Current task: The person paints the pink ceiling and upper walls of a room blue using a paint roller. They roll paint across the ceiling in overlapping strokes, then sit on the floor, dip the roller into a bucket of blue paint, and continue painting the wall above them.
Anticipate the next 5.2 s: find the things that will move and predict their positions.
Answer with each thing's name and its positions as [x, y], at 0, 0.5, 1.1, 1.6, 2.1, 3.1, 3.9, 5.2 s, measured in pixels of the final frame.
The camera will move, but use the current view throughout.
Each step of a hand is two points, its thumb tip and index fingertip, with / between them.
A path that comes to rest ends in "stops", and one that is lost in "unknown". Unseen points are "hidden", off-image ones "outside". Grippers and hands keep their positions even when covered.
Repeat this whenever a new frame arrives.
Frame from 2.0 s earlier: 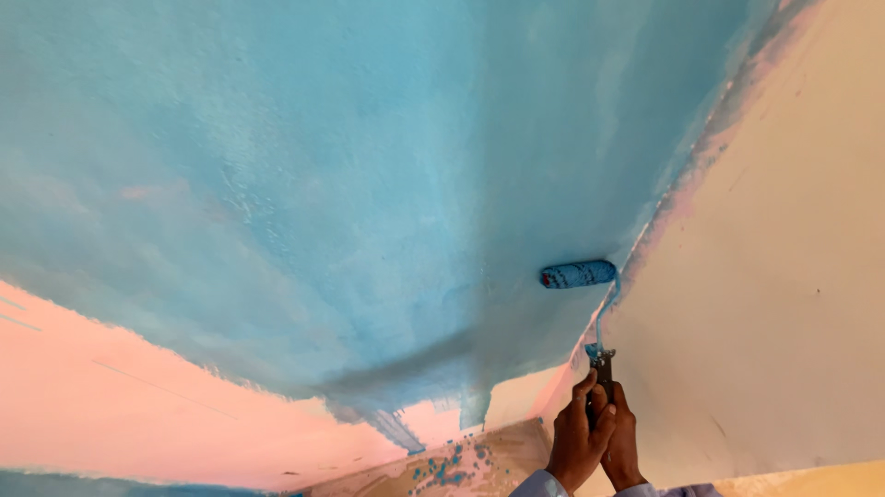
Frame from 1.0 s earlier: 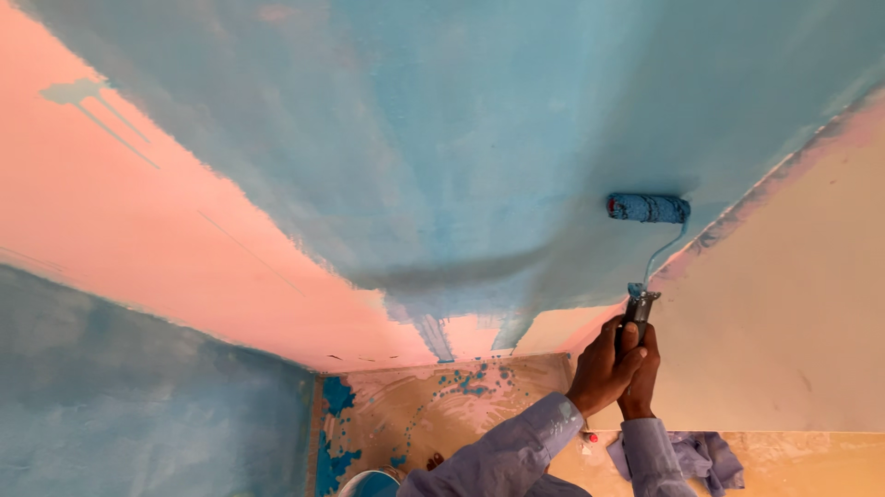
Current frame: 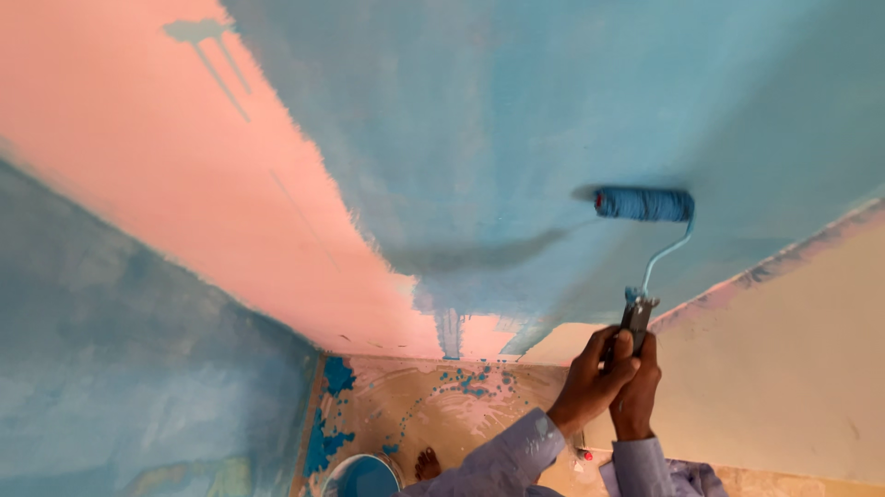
blue paint roller with black handle: [649, 269] [738, 160] [600, 249] [635, 151] [552, 199] [475, 96] [418, 86] [439, 324]
left hand: [637, 362]/[623, 326] [706, 284]/[681, 233] [587, 340]/[577, 309] [611, 254]/[599, 228] [540, 291]/[536, 266] [469, 218]/[467, 184] [416, 190]/[418, 158] [435, 350]/[433, 321]
right hand: [624, 331]/[622, 340] [689, 237]/[693, 250] [572, 315]/[579, 325] [581, 309]/[621, 253] [554, 320]/[556, 297] [489, 254]/[480, 235] [438, 230]/[433, 224] outside

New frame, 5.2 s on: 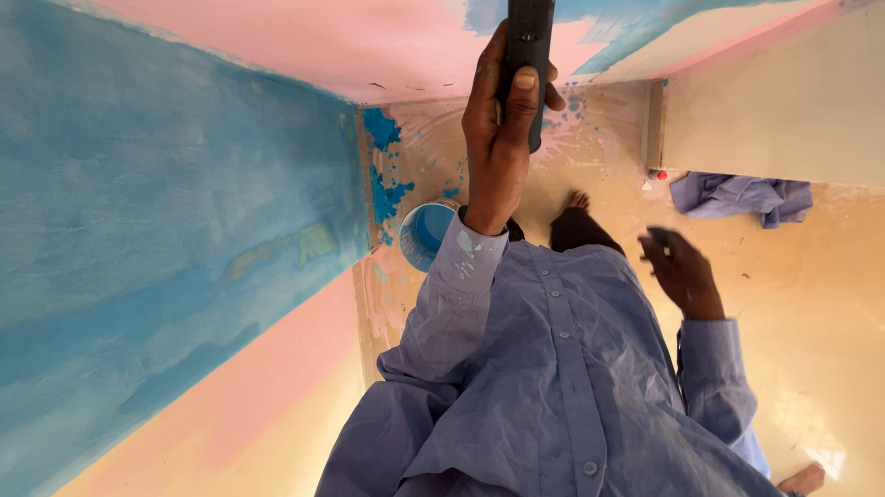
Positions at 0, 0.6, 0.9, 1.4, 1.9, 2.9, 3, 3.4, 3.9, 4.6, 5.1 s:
blue paint roller with black handle: [528, 34] [547, 48] [579, 105] [545, 159] [452, 236] [448, 289] [450, 288] [453, 281] [450, 282] [454, 260] [458, 260]
left hand: [526, 82]/[515, 31] [549, 149]/[537, 101] [598, 214]/[584, 172] [608, 255]/[584, 218] [494, 326]/[476, 295] [456, 310]/[462, 311] [457, 309]/[464, 310] [460, 288]/[465, 290] [456, 291]/[460, 295] [455, 255]/[463, 259] [466, 267]/[463, 270]
right hand: [643, 239]/[649, 230] [680, 223]/[677, 200] [609, 266]/[602, 213] [595, 262]/[598, 230] [488, 332]/[492, 298] [564, 310]/[595, 305] [567, 308]/[591, 306] [533, 368]/[541, 352] [500, 427]/[510, 427] [524, 376]/[528, 383] [499, 223]/[498, 222]

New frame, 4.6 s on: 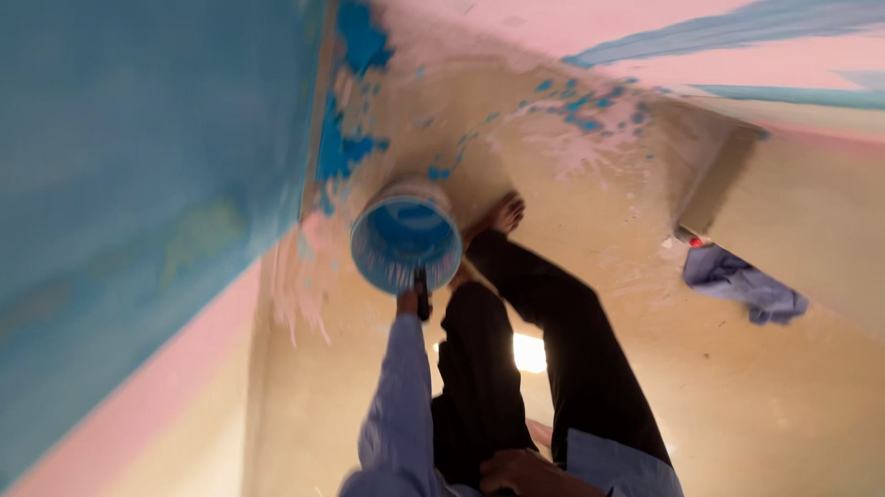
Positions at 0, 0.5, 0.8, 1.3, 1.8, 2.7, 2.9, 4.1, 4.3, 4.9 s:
blue paint roller with black handle: [419, 272] [417, 257] [415, 258] [388, 234] [395, 223] [396, 219] [406, 205] [521, 129] [522, 127] [520, 120]
white bucket of blue paint: [407, 240] [407, 240] [407, 240] [407, 240] [407, 240] [396, 225] [410, 210] [542, 144] [542, 137] [536, 126]
left hand: [424, 267]/[432, 274] [425, 271]/[419, 271] [415, 290]/[402, 282] [374, 258]/[369, 243] [389, 225]/[387, 212] [377, 235]/[366, 228] [386, 215]/[377, 208] [507, 121]/[499, 97] [502, 128]/[491, 106] [492, 129]/[475, 110]
right hand: [491, 496]/[491, 496] [526, 282]/[526, 279] [505, 150]/[504, 139] [475, 143]/[478, 134] [596, 220]/[598, 199] [436, 188]/[425, 148] [448, 170]/[439, 132] [636, 161]/[634, 128] [670, 218]/[670, 194] [705, 250]/[710, 236]

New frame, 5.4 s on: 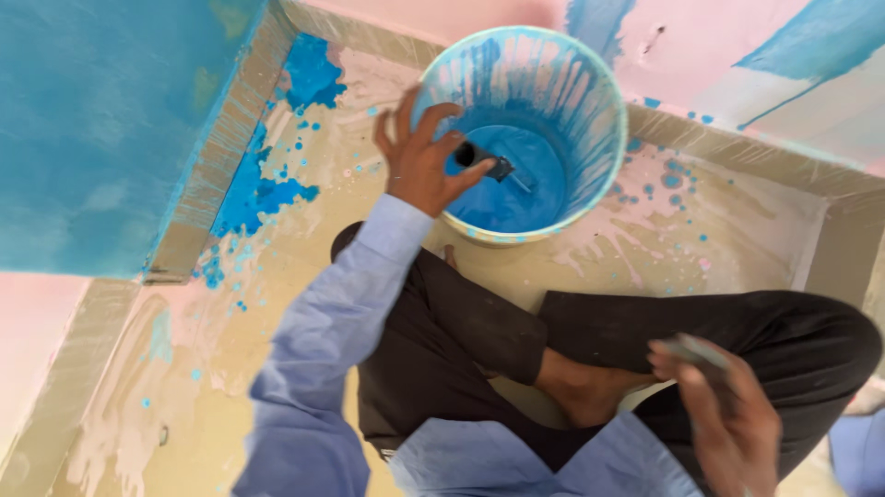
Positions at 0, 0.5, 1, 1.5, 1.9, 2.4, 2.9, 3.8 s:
blue paint roller with black handle: [501, 168] [481, 181] [537, 206] [535, 224] [521, 222] [550, 216] [565, 228] [550, 230]
left hand: [487, 167]/[460, 148] [477, 213]/[443, 209] [562, 341]/[510, 314] [484, 288]/[468, 275] [417, 172]/[396, 151] [434, 209]/[397, 202] [610, 316]/[586, 273] [565, 283]/[587, 286]
right hand: [689, 376]/[686, 348] [556, 221]/[497, 245] [536, 293]/[515, 293] [539, 319]/[531, 294] [529, 309]/[522, 281] [559, 297]/[571, 278] [569, 314]/[580, 285] [613, 293]/[580, 318]

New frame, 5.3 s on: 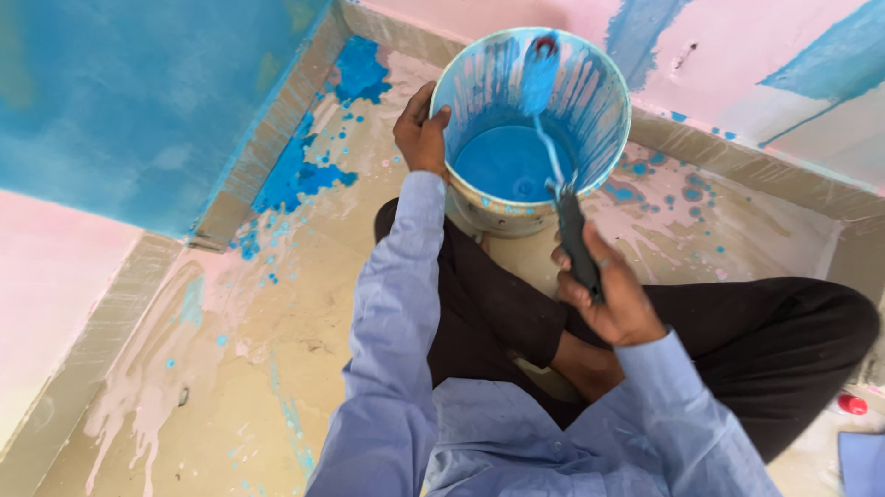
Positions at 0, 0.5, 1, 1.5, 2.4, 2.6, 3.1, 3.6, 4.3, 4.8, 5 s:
blue paint roller with black handle: [559, 177] [538, 118] [552, 106] [582, 80] [618, 72] [619, 61] [600, 47] [598, 31] [571, 61] [789, 107] [827, 137]
white bucket of blue paint: [527, 130] [447, 97] [448, 99] [446, 100] [445, 106] [444, 105] [444, 105] [440, 102] [420, 99] [406, 105] [420, 95]
left hand: [449, 103]/[433, 68] [365, 88]/[343, 55] [367, 101]/[343, 74] [367, 104]/[341, 78] [368, 112]/[340, 83] [368, 112]/[340, 83] [369, 117]/[341, 88] [367, 127]/[334, 95] [355, 130]/[314, 101] [344, 120]/[314, 101] [440, 131]/[399, 110]
right hand: [596, 223]/[562, 239] [579, 160]/[568, 188] [582, 159]/[610, 176] [612, 140]/[643, 144] [646, 142]/[681, 140] [639, 125]/[677, 124] [617, 112]/[649, 81] [608, 101]/[641, 68] [583, 119]/[582, 137] [757, 208]/[751, 191] [769, 234]/[772, 217]

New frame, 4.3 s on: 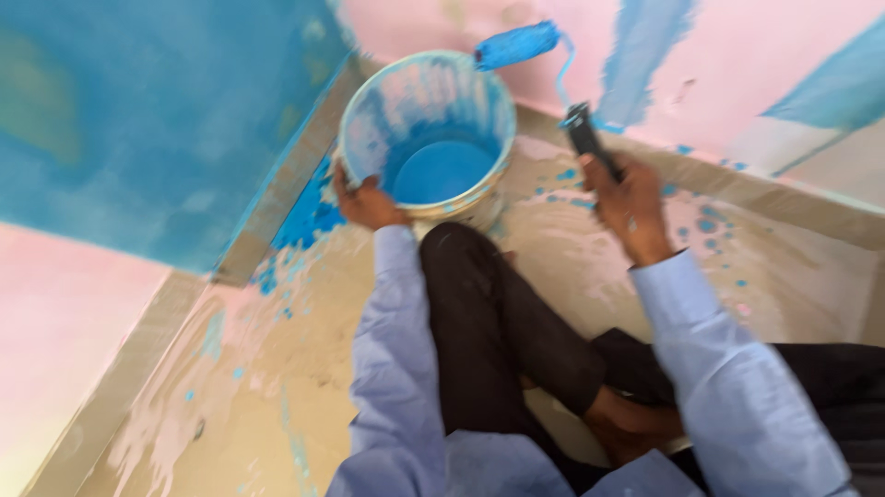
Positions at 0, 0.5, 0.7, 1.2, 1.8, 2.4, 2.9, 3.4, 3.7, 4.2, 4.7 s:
blue paint roller with black handle: [568, 102] [791, 140] [836, 169] [757, 205] [679, 224] [695, 207] [708, 208] [742, 167] [849, 76] outside outside
left hand: [367, 173]/[328, 149] [354, 165]/[327, 149] [439, 175]/[400, 157] [679, 284]/[698, 267] [643, 292]/[638, 280] [665, 268]/[664, 256] [667, 262]/[669, 256] [680, 236]/[693, 224] [745, 176]/[767, 156] outside outside
right hand: [584, 157]/[585, 174] [765, 244]/[760, 226] [781, 271]/[786, 253] [694, 289]/[708, 270] [636, 292]/[653, 276] [652, 279]/[673, 261] [666, 277]/[678, 262] [690, 247]/[703, 229] [760, 186]/[777, 161] outside outside

